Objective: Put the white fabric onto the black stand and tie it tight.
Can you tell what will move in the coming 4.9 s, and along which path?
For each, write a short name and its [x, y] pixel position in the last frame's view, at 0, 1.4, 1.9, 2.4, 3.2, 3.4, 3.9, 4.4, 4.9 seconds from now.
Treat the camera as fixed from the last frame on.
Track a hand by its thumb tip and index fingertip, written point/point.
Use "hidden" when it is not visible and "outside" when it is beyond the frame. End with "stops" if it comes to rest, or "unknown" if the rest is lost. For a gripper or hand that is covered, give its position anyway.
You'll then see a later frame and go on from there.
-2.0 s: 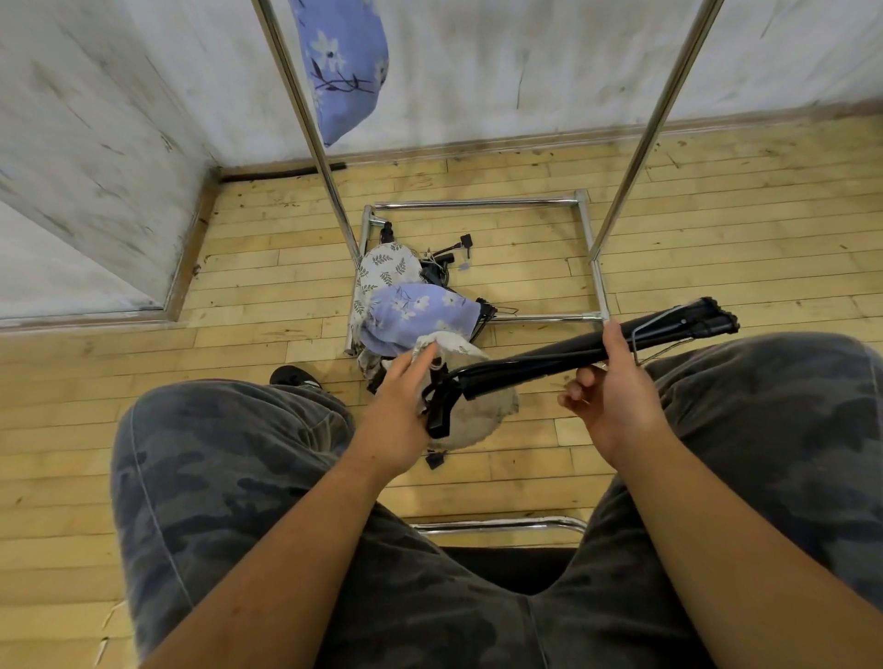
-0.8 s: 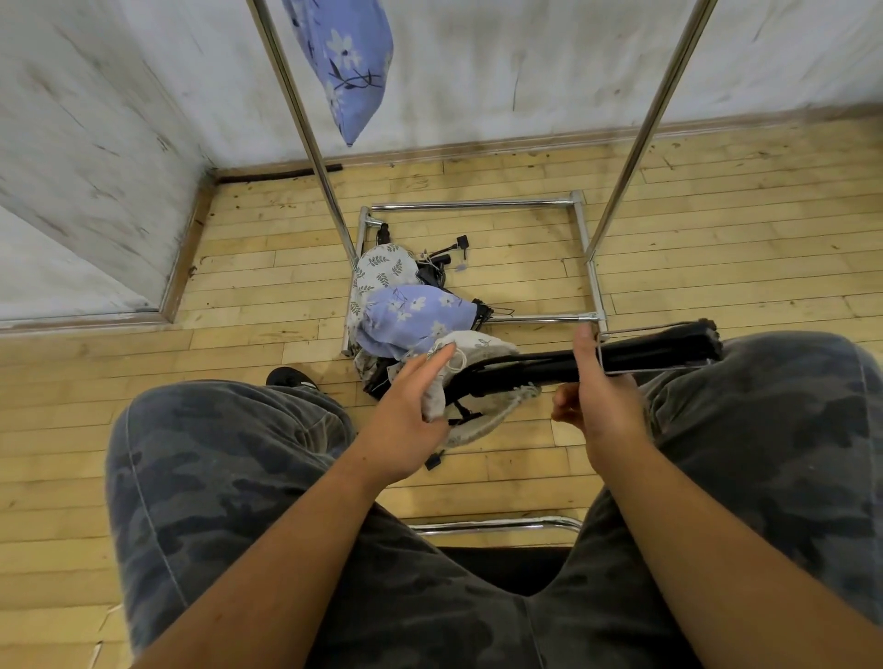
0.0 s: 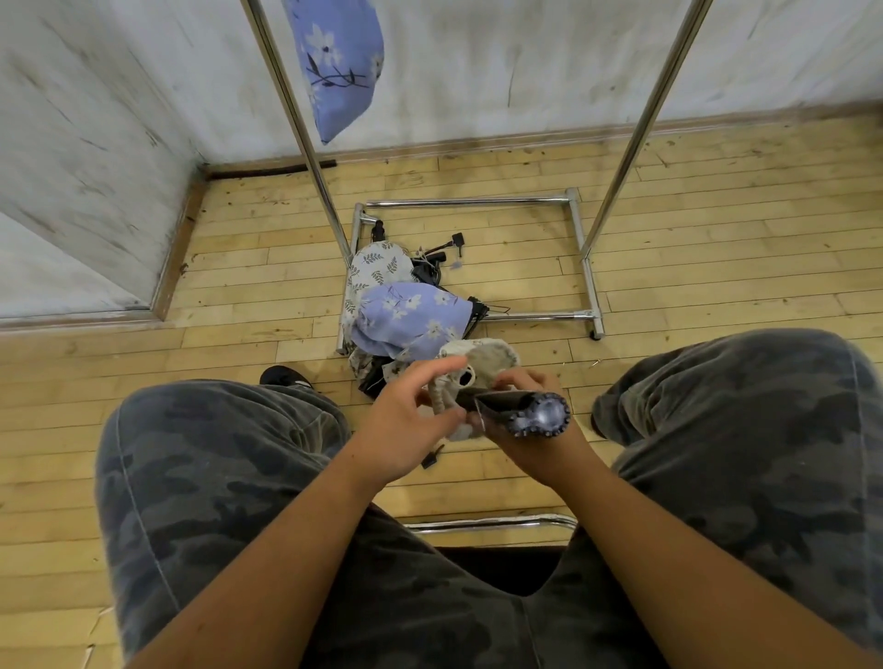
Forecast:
white leaf-print drawstring bag: [469, 372] [449, 415] [464, 420] [478, 445] [476, 428] [479, 434] [473, 421] [487, 444] [477, 429]
black pump-like stand: [499, 406] [493, 405] [511, 401] [468, 393] [463, 387] [468, 388] [452, 383] [441, 422] [442, 423]
left hand: [462, 408]/[465, 356] [453, 387]/[466, 372] [448, 370]/[458, 371] [432, 375]/[447, 382] [399, 374]/[399, 366] [386, 370]/[397, 371] [390, 373]/[395, 380] [420, 394]/[415, 395] [424, 422]/[415, 404]
right hand: [473, 421]/[486, 399] [481, 415]/[490, 396] [495, 424]/[498, 408] [512, 412]/[493, 382] [531, 380]/[523, 393] [538, 370]/[533, 399] [538, 368]/[535, 401] [507, 380]/[494, 401] [511, 370]/[498, 389]

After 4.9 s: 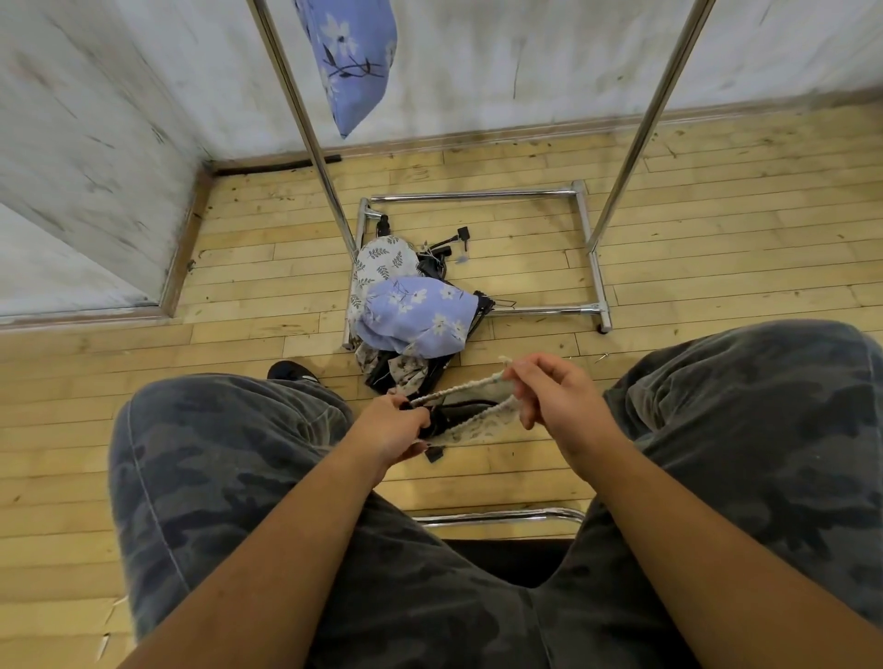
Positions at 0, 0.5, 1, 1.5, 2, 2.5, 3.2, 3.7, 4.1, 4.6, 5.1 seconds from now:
white leaf-print drawstring bag: [483, 422] [543, 389] [431, 471] [455, 425] [498, 425] [489, 452] [466, 463] [465, 410] [471, 407] [479, 403] [460, 350]
black pump-like stand: [448, 417] [456, 412] [444, 427] [477, 428] [520, 382] [536, 385] hidden hidden hidden [484, 345] [457, 241]
left hand: [431, 415]/[421, 398] [460, 399]/[432, 406] [439, 399]/[426, 399] [451, 400]/[455, 385] [485, 428]/[486, 407] [495, 407]/[515, 369] [477, 393]/[492, 410] [481, 389]/[491, 386] [470, 382]/[482, 397] [470, 327]/[491, 310] [452, 209]/[466, 203]
right hand: [517, 363]/[504, 382] [466, 384]/[456, 398] [449, 410]/[428, 409] [484, 400]/[467, 414] [496, 392]/[482, 402] [496, 382]/[507, 408] [469, 363]/[473, 398] [464, 375]/[463, 385] [453, 368]/[460, 373] [462, 344]/[486, 362] [477, 203]/[472, 217]

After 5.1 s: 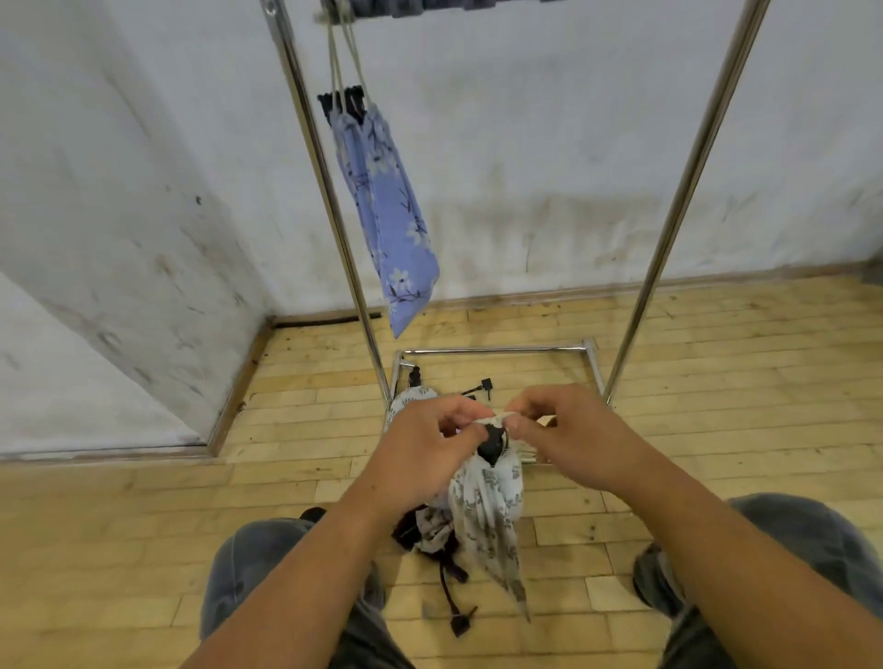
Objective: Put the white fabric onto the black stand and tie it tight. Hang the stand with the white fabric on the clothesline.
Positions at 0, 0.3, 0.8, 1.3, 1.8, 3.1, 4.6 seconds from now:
white leaf-print drawstring bag: [488, 513] [500, 405] [469, 236] [435, 124] [427, 138] [455, 238] [455, 238]
black pump-like stand: [491, 444] [487, 338] [454, 174] [414, 48] [414, 70] hidden hidden
left hand: [487, 420]/[497, 416] [491, 303]/[494, 306] [443, 120]/[452, 126] outside [387, 27]/[390, 30] [462, 438]/[458, 447] [471, 479]/[457, 479]
right hand: [505, 415]/[502, 427] [497, 301]/[497, 304] [461, 120]/[457, 125] outside [427, 44]/[423, 34] [517, 461]/[517, 464] [578, 528]/[583, 529]

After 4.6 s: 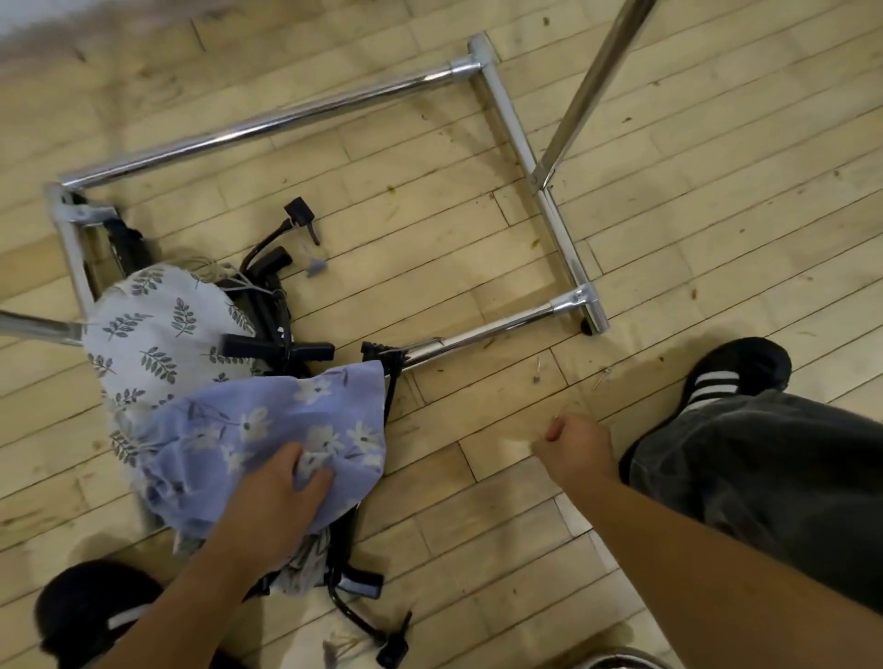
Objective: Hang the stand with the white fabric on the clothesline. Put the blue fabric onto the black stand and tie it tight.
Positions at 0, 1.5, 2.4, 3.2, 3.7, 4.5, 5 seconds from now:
blue floral drawstring bag: [262, 444] hidden hidden outside outside outside [408, 561]

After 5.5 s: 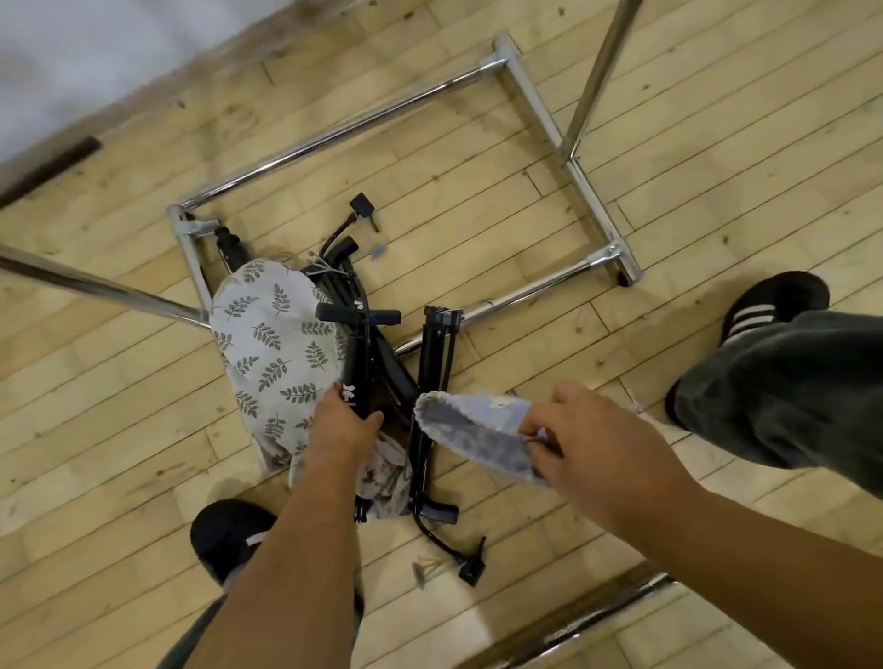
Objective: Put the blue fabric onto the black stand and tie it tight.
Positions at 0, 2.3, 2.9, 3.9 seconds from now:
blue floral drawstring bag: [483, 430] outside outside outside
black pump-like stand: [357, 393] outside outside hidden
left hand: [379, 415]/[347, 396] outside outside outside
right hand: [522, 431]/[525, 445] outside outside unknown

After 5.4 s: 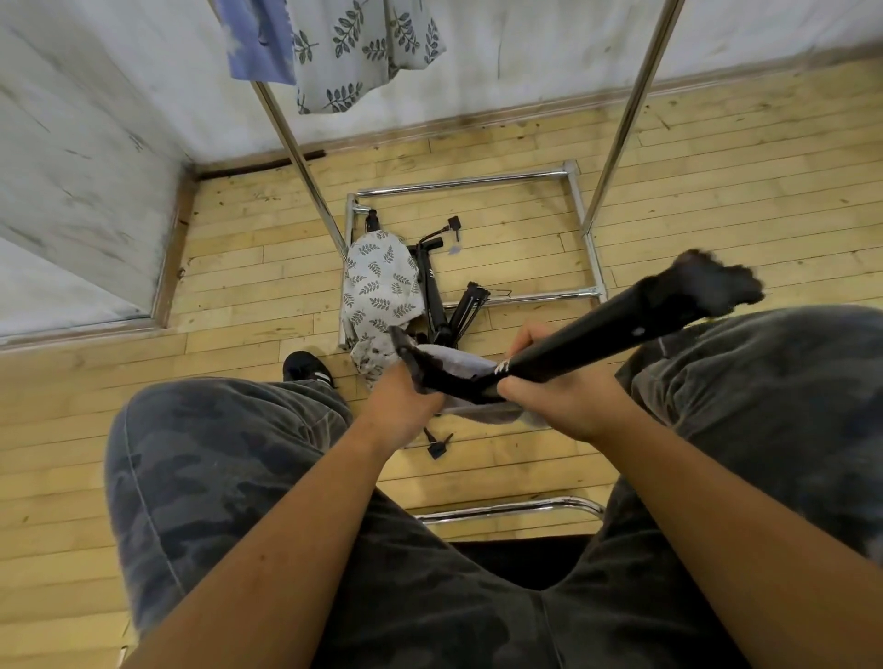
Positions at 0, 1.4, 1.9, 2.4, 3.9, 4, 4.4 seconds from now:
blue floral drawstring bag: [476, 393] [492, 428] [500, 444] [494, 431] [477, 403] [479, 399] [475, 426]
black pump-like stand: [579, 342] [478, 376] [469, 380] [497, 376] [528, 401] [522, 394] [477, 401]
left hand: [438, 394]/[447, 378] [469, 388]/[467, 312] [431, 382]/[439, 361] [433, 399]/[446, 398] [444, 353]/[453, 361] [444, 353]/[450, 363] [471, 379]/[432, 391]
right hand: [498, 387]/[513, 375] [478, 411]/[485, 357] [492, 405]/[482, 399] [527, 395]/[522, 355] unknown

